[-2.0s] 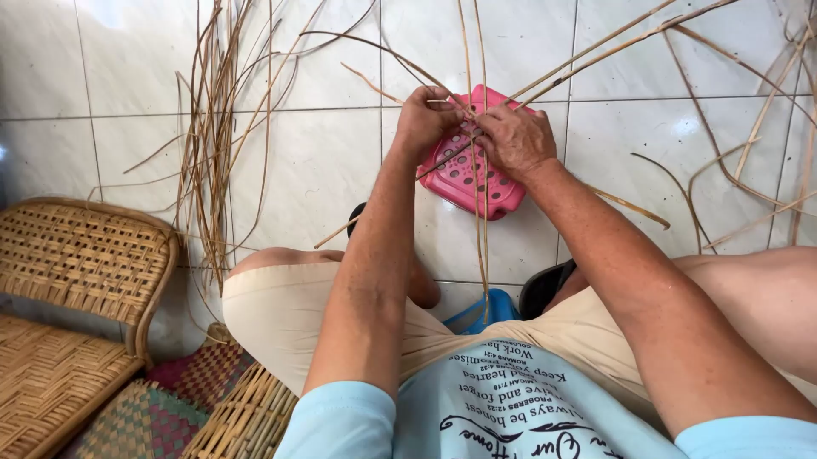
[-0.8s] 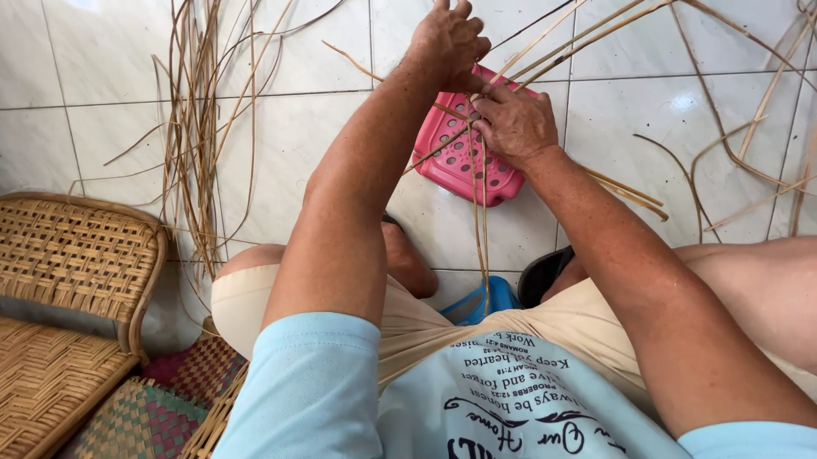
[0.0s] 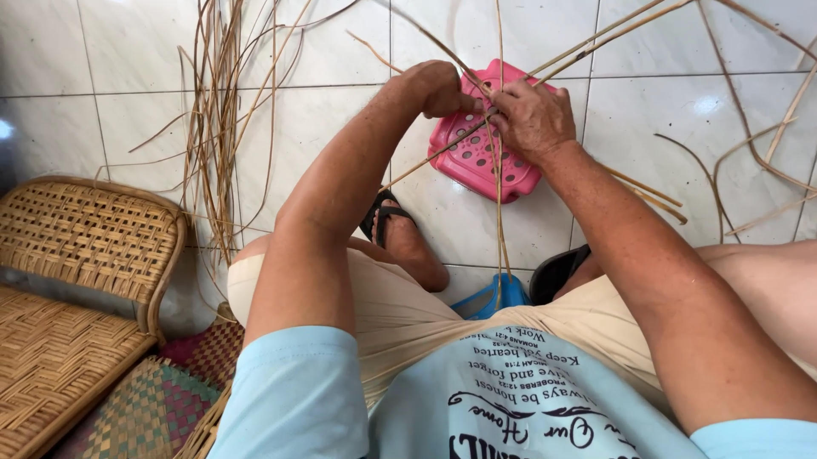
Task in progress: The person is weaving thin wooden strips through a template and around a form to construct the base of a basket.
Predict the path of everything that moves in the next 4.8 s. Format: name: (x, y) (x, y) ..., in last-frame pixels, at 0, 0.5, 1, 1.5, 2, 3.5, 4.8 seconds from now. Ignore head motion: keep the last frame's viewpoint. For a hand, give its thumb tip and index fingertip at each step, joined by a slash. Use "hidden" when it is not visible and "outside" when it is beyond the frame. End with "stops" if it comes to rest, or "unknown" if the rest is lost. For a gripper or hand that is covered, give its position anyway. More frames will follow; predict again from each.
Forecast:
left hand: (486, 109)/(442, 112) (463, 132)/(466, 125) (506, 83)/(495, 90) (487, 104)/(478, 106) (486, 107)/(485, 107) (466, 117)/(472, 108) (461, 118)/(474, 107)

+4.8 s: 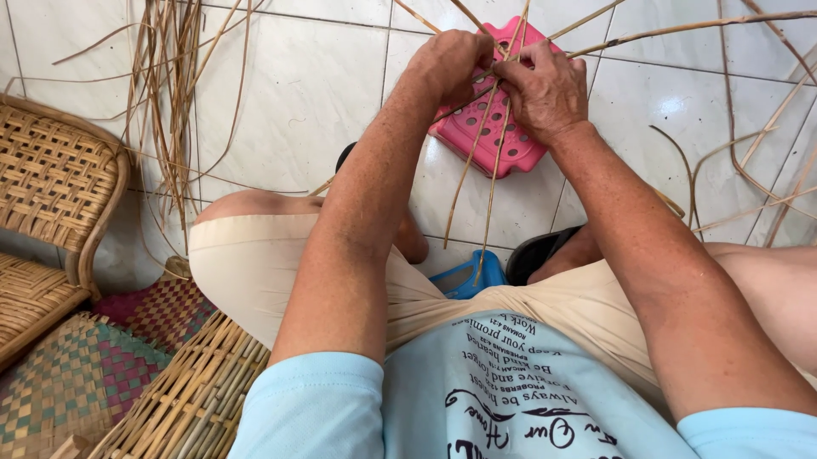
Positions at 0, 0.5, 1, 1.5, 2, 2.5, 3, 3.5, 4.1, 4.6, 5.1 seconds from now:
left hand: (466, 79)/(482, 69) (511, 40)/(507, 40) (502, 56)/(523, 17) (525, 8)/outside (505, 23)/(499, 4) (505, 25)/(489, 14) (516, 40)/(509, 35) (485, 39)/(470, 24) (485, 59)/(486, 53) (495, 67)/(492, 63) (487, 84)/(511, 51)
right hand: (503, 78)/(496, 69) (512, 80)/(499, 65) (514, 82)/(498, 65) (512, 81)/(498, 62) (510, 79)/(499, 62) (510, 83)/(495, 66) (509, 77)/(504, 62) (504, 79)/(499, 64) (501, 78)/(496, 64) (504, 79)/(499, 68) (513, 84)/(514, 52)

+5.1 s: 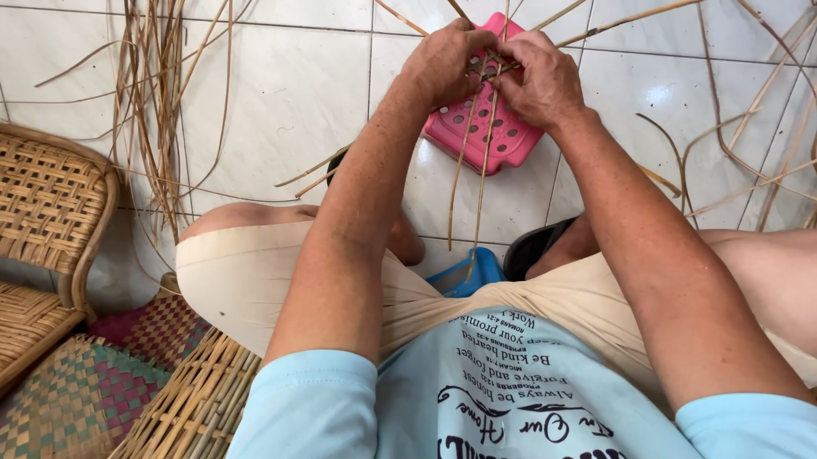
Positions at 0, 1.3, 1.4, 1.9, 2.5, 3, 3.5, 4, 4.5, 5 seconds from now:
star-shaped basket base of crossed rattan strips: (493, 68) (491, 63) (494, 66) (494, 66) (499, 67) (503, 63) (500, 65) (501, 64) (498, 56) outside
left hand: (472, 81)/(493, 47) (479, 78)/(482, 72) (484, 75)/(480, 74) (477, 67)/(473, 71) (487, 58)/(479, 70) (485, 73)/(481, 72) (488, 71)/(480, 73) (490, 71)/(480, 68) (482, 64)/(473, 60) (513, 13)/outside
right hand: (498, 79)/(496, 48) (501, 76)/(492, 56) (499, 80)/(491, 55) (508, 76)/(507, 58) (500, 79)/(503, 61) (514, 78)/(507, 52) (501, 77)/(500, 60) (528, 63)/(514, 46) (521, 61)/(518, 56) outside

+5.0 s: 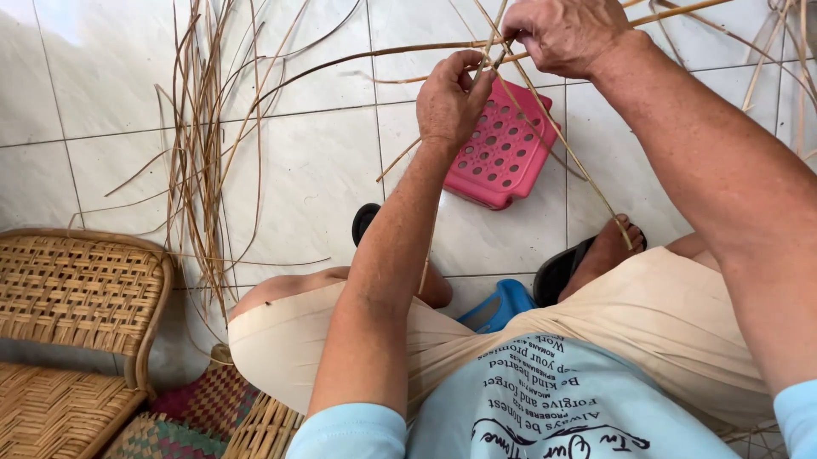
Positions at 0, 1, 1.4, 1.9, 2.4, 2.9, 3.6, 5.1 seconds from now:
star-shaped basket base of crossed rattan strips: (492, 56) (491, 103) stops
left hand: (491, 75)/(482, 64) (483, 112)/(477, 120) (478, 117)/(482, 119) (478, 114)/(477, 119) (481, 107)/(479, 100) (482, 115)/(482, 96) (487, 111)/(480, 101) (475, 129)/(486, 95)
right hand: (528, 36)/(509, 36) (502, 109)/(501, 105) (486, 110)/(504, 104) (491, 107)/(504, 107) (512, 109)/(500, 98) (513, 107)/(498, 104) (514, 104)/(495, 100) (519, 113)/(499, 97)

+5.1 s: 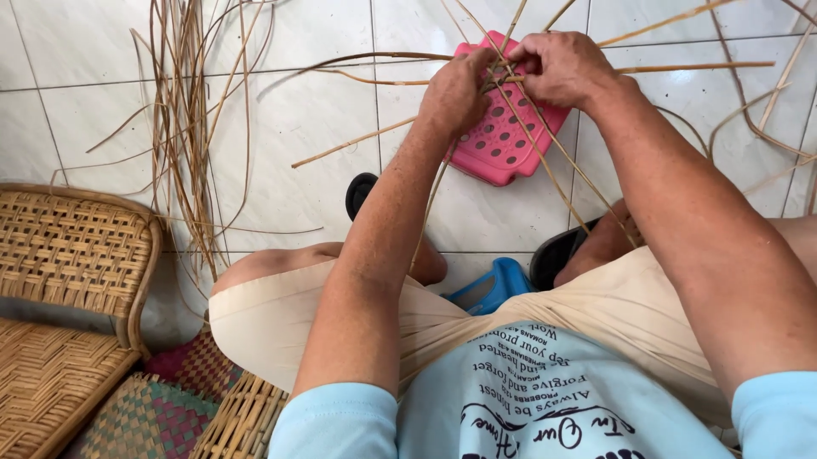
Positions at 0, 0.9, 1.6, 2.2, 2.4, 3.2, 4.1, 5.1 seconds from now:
star-shaped basket base of crossed rattan strips: (500, 73) (473, 92) (477, 81) (488, 78) (487, 76) (490, 66) (493, 73) (495, 75)
left hand: (480, 98)/(495, 60) (466, 64)/(470, 72) (465, 85)/(468, 75) (480, 91)/(473, 64) (483, 90)/(477, 68) (477, 65)/(477, 51) (494, 89)/(480, 65) (501, 91)/(480, 58)
right hand: (530, 83)/(509, 63) (473, 125)/(470, 102) (488, 99)/(496, 74) (499, 89)/(492, 61) (497, 89)/(493, 61) (508, 89)/(495, 54) (502, 72)/(494, 62) (502, 71)/(496, 63)

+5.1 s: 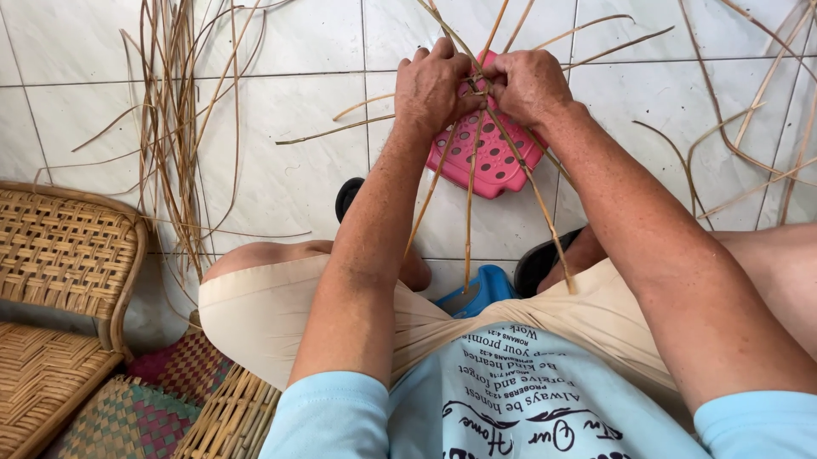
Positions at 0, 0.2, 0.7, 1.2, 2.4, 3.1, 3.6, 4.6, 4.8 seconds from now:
left hand: (486, 103)/(466, 70) (486, 102)/(465, 73) (479, 93)/(464, 80) (480, 85)/(471, 77) (482, 95)/(474, 73) (491, 106)/(483, 85) (343, 97)/(313, 89) (208, 58)/(174, 25) (232, 147)/(212, 134)
right hand: (488, 83)/(482, 76) (490, 83)/(483, 76) (494, 86)/(483, 77) (477, 80)/(478, 65) (480, 93)/(480, 70) (489, 99)/(482, 73) (487, 106)/(484, 78) (482, 109)/(483, 77) (489, 110)/(489, 76)

